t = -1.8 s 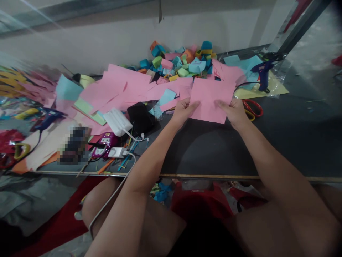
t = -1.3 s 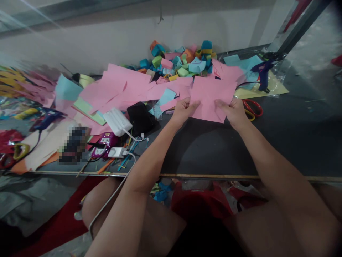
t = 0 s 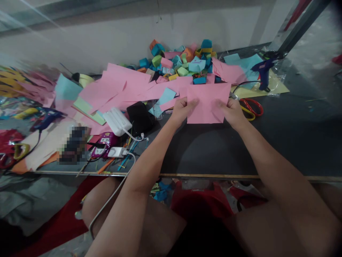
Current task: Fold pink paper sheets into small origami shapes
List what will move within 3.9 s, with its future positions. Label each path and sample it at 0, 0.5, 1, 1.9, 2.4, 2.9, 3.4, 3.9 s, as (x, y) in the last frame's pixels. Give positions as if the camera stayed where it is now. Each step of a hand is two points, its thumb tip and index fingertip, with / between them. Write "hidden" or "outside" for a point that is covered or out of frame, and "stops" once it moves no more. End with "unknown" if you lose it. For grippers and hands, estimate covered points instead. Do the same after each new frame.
pink paper sheet: (207, 104) (203, 106) (205, 107) (214, 105) (205, 104) stops
left hand: (200, 98)/(195, 105) (197, 97)/(196, 100) (200, 102)/(197, 103) (206, 110)/(212, 103) (204, 101)/(199, 108) (201, 96)/(191, 109) (202, 97)/(193, 108) (205, 97)/(198, 107)
right hand: (214, 100)/(213, 105) (208, 106)/(208, 104) unknown

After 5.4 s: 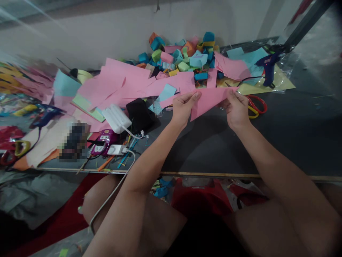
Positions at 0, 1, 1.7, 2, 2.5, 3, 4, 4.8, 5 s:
pink paper sheet: (207, 99) (206, 98) (206, 99) (205, 98) (205, 99) (207, 101) (212, 104) (210, 101) (210, 100)
left hand: (202, 90)/(199, 96) (200, 88)/(192, 102) (199, 89)/(193, 100) (200, 89)/(194, 98) (199, 89)/(194, 99) (202, 90)/(197, 100) (209, 97)/(201, 107) (205, 95)/(200, 104) (206, 95)/(199, 105)
right hand: (228, 89)/(218, 95) (231, 88)/(227, 87) (233, 85)/(231, 90) (253, 72)/(238, 86) (230, 85)/(231, 91) (232, 86)/(226, 91) (230, 85)/(229, 96) (219, 93)/(224, 95) (217, 95)/(220, 96)

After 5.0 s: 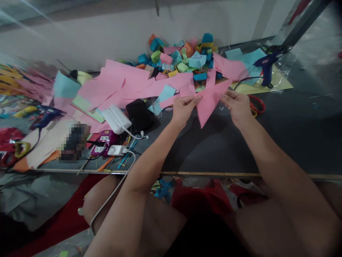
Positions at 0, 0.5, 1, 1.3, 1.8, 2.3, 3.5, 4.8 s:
pink paper sheet: (209, 100) (214, 105) (210, 101) (208, 97) (207, 94) (203, 93) (211, 101) (216, 106)
left hand: (205, 95)/(198, 105) (208, 99)/(204, 107) (205, 95)/(201, 102) (200, 92)/(197, 98) (195, 90)/(194, 93) (191, 89)/(190, 93) (204, 94)/(199, 105) (210, 100)/(203, 109)
right hand: (216, 95)/(219, 96) (208, 100)/(212, 98) (209, 101)/(211, 98) (208, 103)/(211, 100) (201, 110)/(205, 110) (193, 122)/(198, 120) (210, 98)/(213, 102) unknown

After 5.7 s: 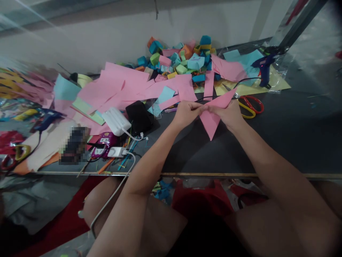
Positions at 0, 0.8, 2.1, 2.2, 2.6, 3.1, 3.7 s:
pink paper sheet: (214, 114) (214, 108) (202, 120) stops
left hand: (209, 106)/(206, 111) (204, 107)/(203, 109) (194, 120)/(194, 114) (191, 122)/(193, 119) (191, 120)/(193, 116) (193, 122)/(195, 119) (192, 122)/(196, 119)
right hand: (204, 106)/(210, 104) (204, 111)/(208, 109) (202, 120)/(199, 122) (201, 121)/(199, 123) (200, 122)/(198, 122) (201, 122)/(199, 120) (199, 108)/(210, 100)

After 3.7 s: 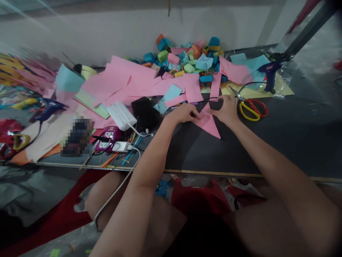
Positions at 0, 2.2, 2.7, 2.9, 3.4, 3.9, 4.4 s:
right hand: (204, 108)/(215, 101) (208, 123)/(224, 92) (211, 139)/(223, 104) (201, 123)/(218, 88) (206, 132)/(216, 98) (206, 129)/(206, 115) (207, 127)/(208, 112)

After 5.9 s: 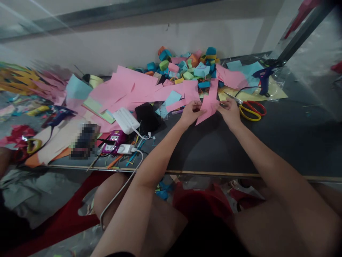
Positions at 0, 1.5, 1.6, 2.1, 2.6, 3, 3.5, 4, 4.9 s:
pink paper sheet: (207, 108) (209, 106) (210, 112) (213, 101) (211, 111) (205, 114) (205, 112) (195, 116) (201, 122)
red and yellow handled scissors: (247, 109) (247, 109) (247, 109) (247, 109) (247, 109) (247, 109) (247, 109) (243, 107) (210, 117)
left hand: (205, 111)/(201, 107) (200, 107)/(201, 103) (202, 112)/(205, 106) (196, 94)/(196, 99) (196, 92)/(197, 98) (191, 90)/(194, 93) (194, 90)/(195, 95) (194, 91)/(192, 95) (200, 93)/(197, 102)
right hand: (214, 103)/(221, 96) (232, 96)/(225, 98) (221, 104)/(218, 107) (217, 105)/(217, 106) (217, 106)/(219, 108) (211, 113)/(216, 117) (211, 111)/(215, 115) (247, 117)/(256, 107) (205, 113)/(213, 122)

